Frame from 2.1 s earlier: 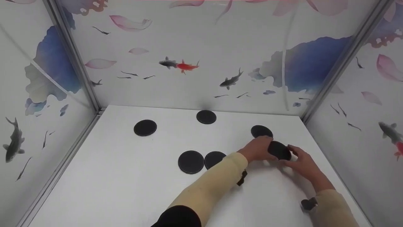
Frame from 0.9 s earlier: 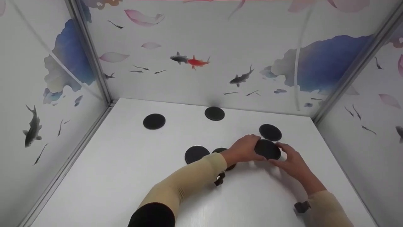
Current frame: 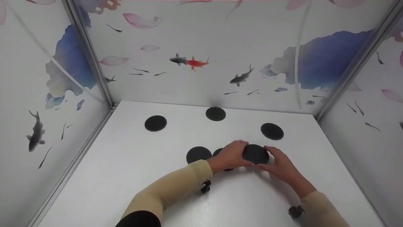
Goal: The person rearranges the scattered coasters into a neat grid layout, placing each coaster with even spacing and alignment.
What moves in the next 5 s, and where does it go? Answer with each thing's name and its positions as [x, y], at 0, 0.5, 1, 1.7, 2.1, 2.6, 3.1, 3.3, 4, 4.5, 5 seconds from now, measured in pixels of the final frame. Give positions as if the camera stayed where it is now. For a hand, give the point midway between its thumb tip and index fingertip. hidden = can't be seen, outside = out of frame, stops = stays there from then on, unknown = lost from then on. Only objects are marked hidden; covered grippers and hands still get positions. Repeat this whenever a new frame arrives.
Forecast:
round black coaster: [256, 154] [252, 155] [252, 157] [252, 158] stops
left hand: [253, 155] [250, 156] [249, 158] [249, 160] [250, 161] [250, 162] [250, 162] [250, 163] [250, 163] [247, 150] [230, 134]
right hand: [263, 156] [260, 157] [259, 158] [258, 159] [258, 160] [258, 162] [257, 162] [257, 163] [257, 163] [259, 157] [256, 148]

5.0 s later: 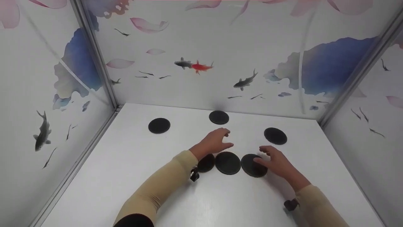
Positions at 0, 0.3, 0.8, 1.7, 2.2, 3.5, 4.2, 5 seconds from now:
left hand: [233, 138] [221, 126] [215, 120] [219, 120] [218, 120] [219, 122] [218, 120] [216, 122]
right hand: [259, 153] [249, 141] [236, 125] [226, 123] [226, 123] [225, 124] [227, 121] [229, 124]

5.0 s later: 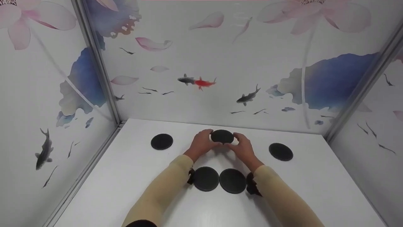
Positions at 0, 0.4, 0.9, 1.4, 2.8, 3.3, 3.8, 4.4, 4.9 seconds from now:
round black coaster: [222, 136] [223, 142] [221, 152] [217, 166] [207, 192] [206, 195] [205, 197] [204, 200] [204, 202]
left hand: [220, 138] [220, 143] [218, 154] [214, 166] [206, 193] [205, 197] [204, 200] [203, 203] [203, 205]
right hand: [233, 139] [233, 145] [231, 155] [228, 169] [218, 194] [218, 199] [217, 200] [217, 203] [216, 205]

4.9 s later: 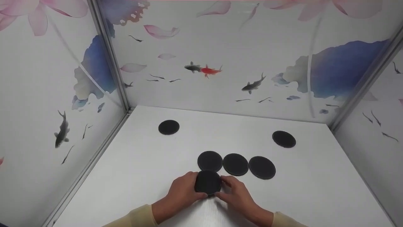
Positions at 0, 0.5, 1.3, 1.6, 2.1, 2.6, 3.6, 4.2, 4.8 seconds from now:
right hand: [219, 185] [218, 187] [217, 189] [216, 191] [216, 191] [217, 191] [227, 182] [233, 179] [258, 153]

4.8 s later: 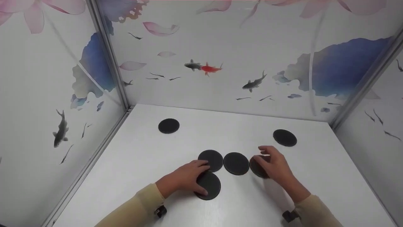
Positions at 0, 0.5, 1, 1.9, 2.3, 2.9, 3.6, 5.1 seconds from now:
round black coaster: [285, 137] [285, 137] [285, 137] [284, 136] [283, 136] [283, 136] [283, 136] [268, 136]
right hand: [259, 152] [284, 138] [287, 135] [286, 136] [286, 136] [286, 136] [286, 139] [272, 137]

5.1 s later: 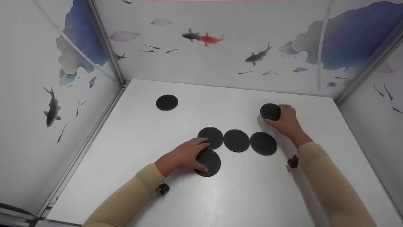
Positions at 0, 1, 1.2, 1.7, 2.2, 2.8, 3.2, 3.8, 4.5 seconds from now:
round black coaster: [271, 113] [251, 134] [249, 137] [242, 145] [239, 151] [235, 161] [234, 162] stops
right hand: [274, 114] [253, 133] [251, 138] [245, 145] [242, 150] [237, 159] [236, 161] [236, 163] [236, 164]

